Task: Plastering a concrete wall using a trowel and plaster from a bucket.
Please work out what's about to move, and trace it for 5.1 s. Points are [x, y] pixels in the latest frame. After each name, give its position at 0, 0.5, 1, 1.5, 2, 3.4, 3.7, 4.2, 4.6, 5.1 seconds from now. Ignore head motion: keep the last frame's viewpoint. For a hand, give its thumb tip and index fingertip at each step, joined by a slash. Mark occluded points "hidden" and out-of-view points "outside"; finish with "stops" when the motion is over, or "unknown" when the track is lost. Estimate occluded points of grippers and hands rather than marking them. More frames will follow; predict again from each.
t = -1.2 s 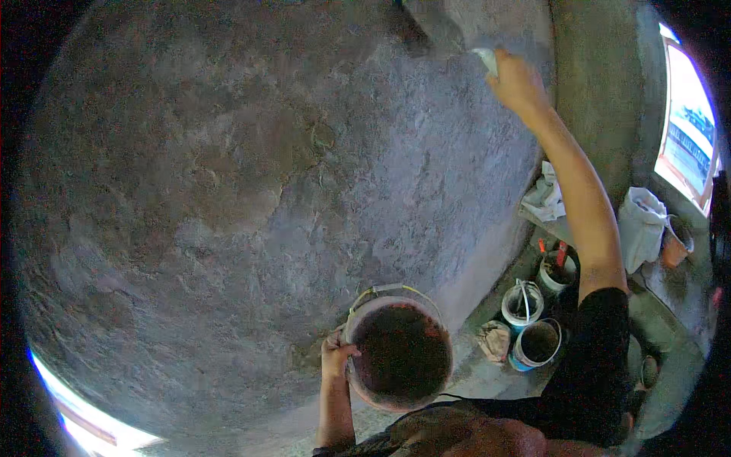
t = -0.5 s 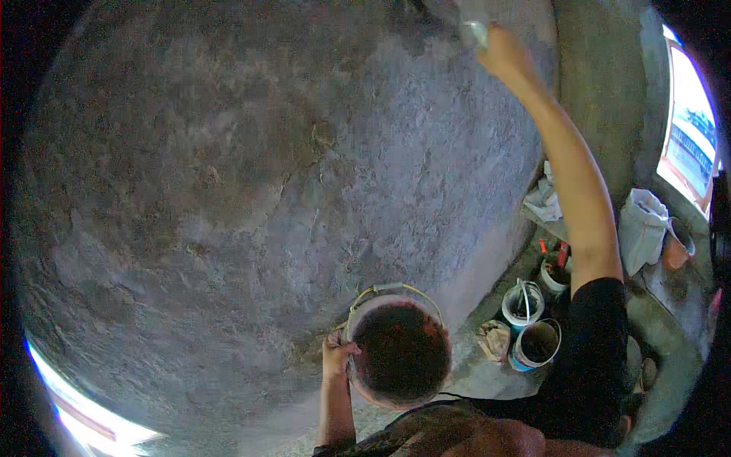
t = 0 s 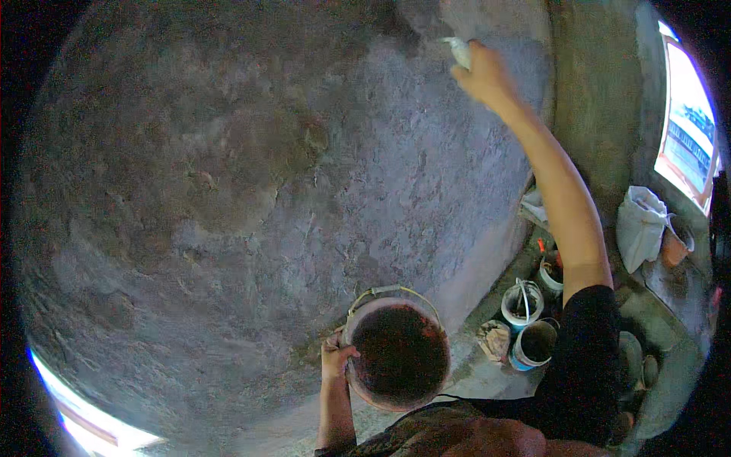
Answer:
metal trowel with white handle: [425, 22] [418, 33] [407, 21] [383, 23] [405, 25] [407, 26] [407, 17] [411, 15] [426, 37] [383, 38]
right hand: [453, 67]/[463, 50] [459, 71]/[466, 55] [427, 62]/[438, 56] [413, 68]/[424, 61] [438, 70]/[447, 58] [445, 74]/[453, 54] [439, 60]/[449, 46] [454, 54]/[461, 40] [476, 76]/[481, 62] [434, 84]/[442, 68]

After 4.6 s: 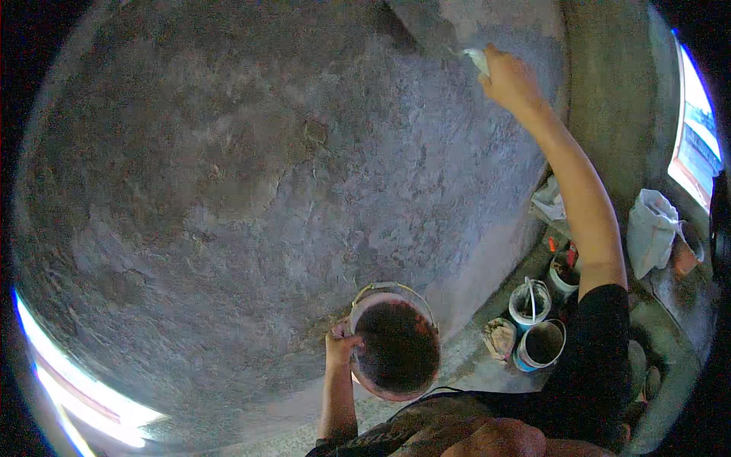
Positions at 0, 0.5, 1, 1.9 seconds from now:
metal trowel with white handle: [432, 32] [387, 33] [397, 19] [433, 389]
pinkish bucket of dark plaster: [394, 345] [393, 347] [390, 348] [395, 371]
left hand: [358, 339]/[356, 326] [356, 342]/[355, 331] [352, 342]/[350, 326] [367, 359]/[367, 352]
right hand: [483, 71]/[488, 57] [439, 79]/[448, 63] [429, 62]/[440, 48] [423, 433]/[425, 427]

